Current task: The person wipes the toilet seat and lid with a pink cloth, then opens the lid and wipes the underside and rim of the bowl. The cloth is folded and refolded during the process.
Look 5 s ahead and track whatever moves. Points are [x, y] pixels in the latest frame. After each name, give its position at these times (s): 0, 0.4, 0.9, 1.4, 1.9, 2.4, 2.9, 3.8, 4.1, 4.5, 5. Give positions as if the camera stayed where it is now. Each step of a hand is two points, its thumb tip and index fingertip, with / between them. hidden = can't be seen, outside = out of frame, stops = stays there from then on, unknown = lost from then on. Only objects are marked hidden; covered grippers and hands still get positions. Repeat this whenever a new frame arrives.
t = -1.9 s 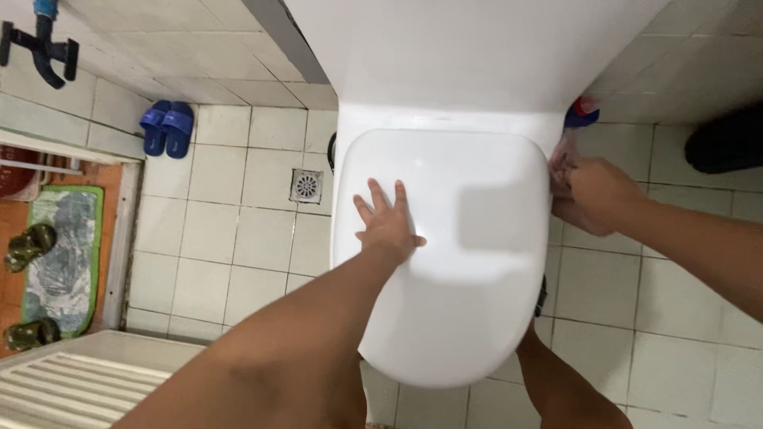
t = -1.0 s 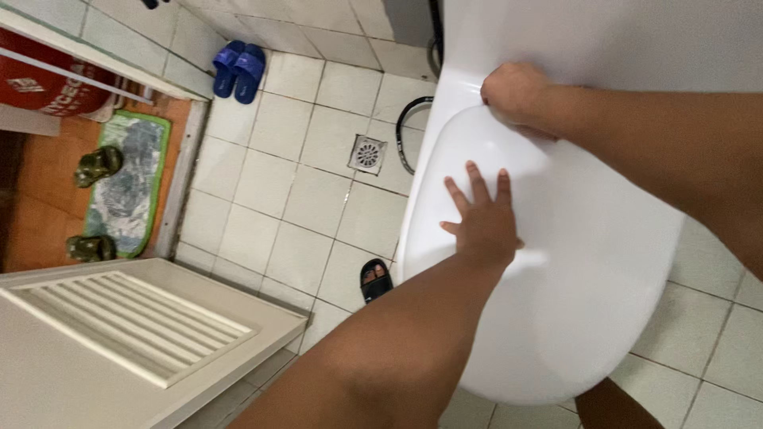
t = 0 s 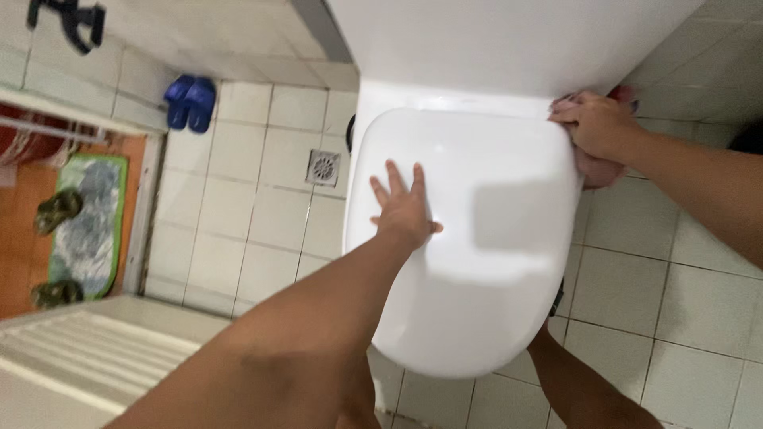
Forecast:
pink cloth: [594, 155] [588, 208] [637, 248] [618, 71] [517, 117] [457, 117] [449, 90] [613, 147] [566, 137] [484, 129] [494, 131]
left hand: [440, 232]/[419, 165] [427, 228]/[411, 162] [403, 259]/[384, 230] [439, 325]/[425, 258] [432, 335]/[440, 257] [432, 335]/[441, 256] [436, 336]/[442, 257] [436, 342]/[439, 258] [438, 343]/[442, 260] [440, 345]/[446, 262] [433, 341]/[443, 263]
right hand: [567, 124]/[556, 119] [574, 172]/[585, 161] [664, 200]/[667, 188] [623, 33]/[624, 28] [476, 89]/[478, 87] [421, 86]/[421, 89] [442, 106]/[434, 91] [591, 126]/[577, 108] [541, 108]/[532, 100] [458, 97]/[452, 96] [478, 99]/[479, 92]

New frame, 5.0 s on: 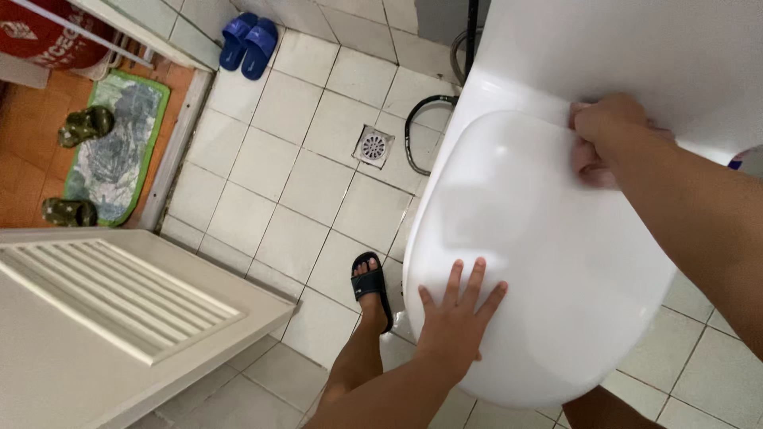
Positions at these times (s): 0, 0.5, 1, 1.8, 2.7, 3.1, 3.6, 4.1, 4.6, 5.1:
pink cloth: [591, 161] [581, 135] [695, 230] outside hidden hidden hidden hidden hidden hidden
left hand: [475, 359]/[503, 286] [470, 356]/[488, 276] [479, 308]/[467, 275] [587, 149]/[577, 136] unknown
right hand: [582, 123]/[589, 116] [578, 115]/[570, 117] outside/[721, 200] unknown

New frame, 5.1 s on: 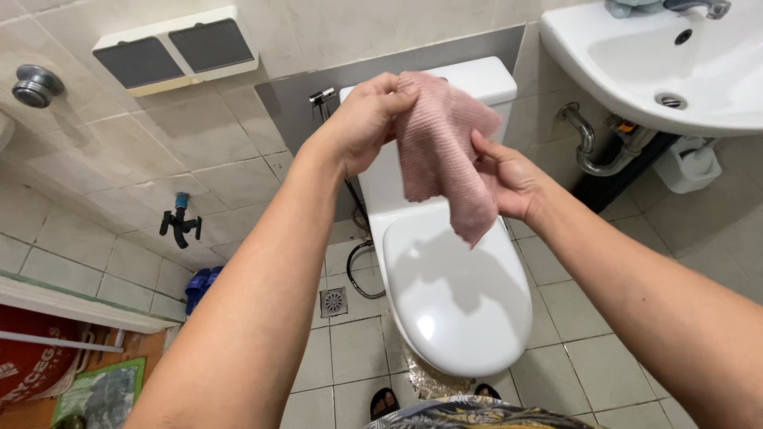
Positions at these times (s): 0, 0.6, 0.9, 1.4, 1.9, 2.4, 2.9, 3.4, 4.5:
pink cloth: [444, 153] [426, 166] [410, 177] [423, 229] [443, 249] [511, 277] [490, 254] [429, 219] [422, 212]
left hand: [414, 89]/[423, 93] [401, 103]/[410, 105] [381, 141]/[382, 146] [392, 215]/[385, 218] [395, 222]/[390, 231] [409, 289]/[402, 296] [455, 287]/[431, 271] [441, 280]/[416, 256] [434, 281]/[424, 272]
right hand: [477, 130]/[450, 140] [452, 146]/[418, 154] [456, 144]/[439, 144] [452, 225]/[448, 211] [461, 217]/[461, 223] [520, 267]/[516, 263] [470, 249]/[479, 236] [414, 231]/[410, 220] [415, 216]/[416, 218]

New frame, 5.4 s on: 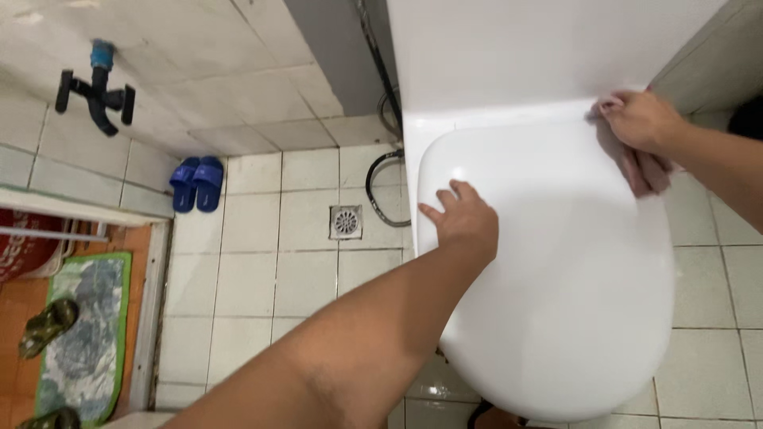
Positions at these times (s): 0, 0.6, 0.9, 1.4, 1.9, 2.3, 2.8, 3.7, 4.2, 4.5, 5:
pink cloth: [635, 153] [558, 140] [497, 115] [495, 123] [619, 87] [725, 190] [668, 283] [513, 346] [586, 406] outside [532, 318]
left hand: [473, 245]/[462, 207] [492, 248]/[459, 192] [494, 244]/[460, 189] [490, 244]/[460, 195] [493, 248]/[460, 195] [487, 248]/[473, 213] [459, 286]/[459, 268] [453, 282]/[446, 267] [483, 337]/[476, 332] [488, 339]/[484, 334] [428, 284]/[426, 272]
right hand: [605, 107]/[597, 115] [518, 103]/[524, 108] [440, 127]/[446, 127] [444, 131]/[445, 130] [664, 67]/[651, 66] outside [681, 260]/[652, 261] [507, 408]/[473, 379] [601, 408]/[598, 410] [619, 396]/[614, 414] [495, 345]/[481, 303]

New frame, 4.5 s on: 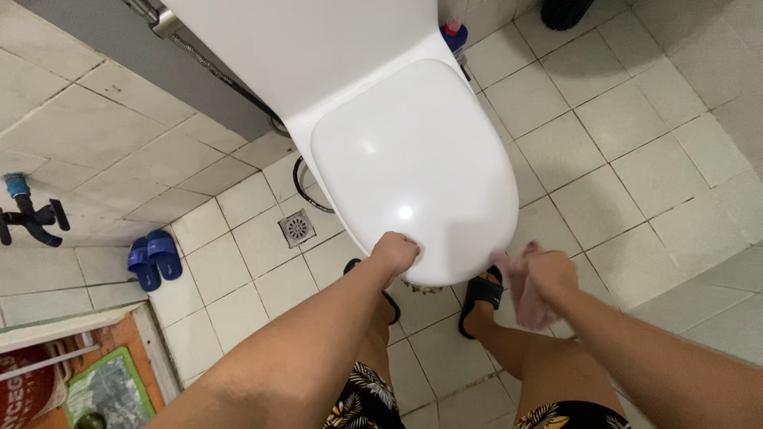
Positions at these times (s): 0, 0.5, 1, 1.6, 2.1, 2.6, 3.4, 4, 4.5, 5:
pink cloth: [525, 286] [432, 221] [482, 92] [431, 197] [516, 276] [480, 286] [482, 294] [503, 280] [551, 265] [627, 110]
white toilet lid: [415, 173] [415, 173] [415, 173] [415, 173] [415, 173] [415, 173] [415, 173] [415, 173] [413, 177] [407, 119]
left hand: [417, 252]/[417, 252] [355, 233]/[354, 227] [348, 243]/[337, 229] [373, 240]/[371, 228] [379, 247]/[383, 253] [384, 252]/[387, 258] [431, 285]/[435, 256] [435, 292]/[467, 251] [427, 300]/[436, 233] [393, 206]/[369, 149]
right hand: [529, 249]/[535, 264] [414, 252]/[396, 228] [445, 142]/[452, 133] [425, 222]/[422, 218] [513, 265]/[499, 264] [490, 275]/[477, 278] [505, 271]/[489, 273] [496, 239]/[480, 260] [520, 207]/[499, 241] [556, 24]/[538, 86]

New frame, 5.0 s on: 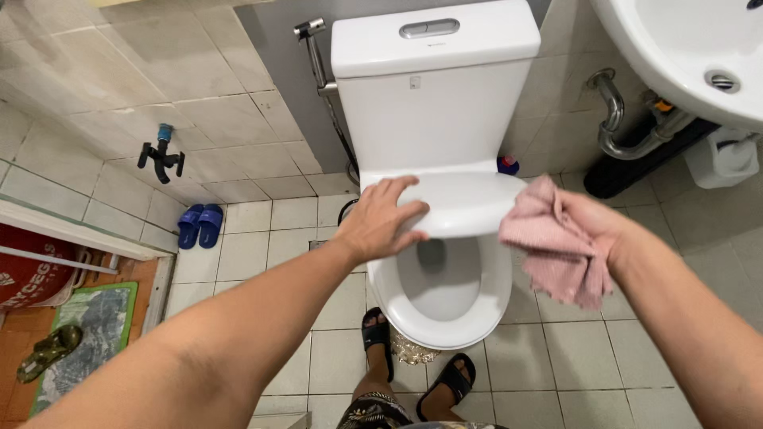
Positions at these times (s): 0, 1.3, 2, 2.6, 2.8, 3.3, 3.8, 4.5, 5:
pink cloth: [553, 242] [593, 208] [605, 114] [487, 13] [456, 19] [460, 27] [456, 22] [462, 19] [463, 27]
white toilet lid: [447, 205] [433, 108] [448, 99] [447, 90] [435, 97] [438, 102] [428, 99] [448, 91] [446, 96]
left hand: [424, 239]/[424, 209] [408, 43]/[406, 46] [414, 42]/[417, 37] [399, 81]/[394, 53] [389, 78]/[385, 49] [314, 137]/[312, 123] [356, 107]/[355, 91] [441, 32]/outside [422, 32]/[428, 22]
right hand: [530, 190]/[516, 214] [637, 182]/[590, 172] [688, 79]/[633, 71] [492, 12]/[480, 17] [452, 41]/[454, 14] [430, 52]/[424, 31] [423, 46]/[413, 31] [465, 35]/outside [507, 34]/[508, 33]

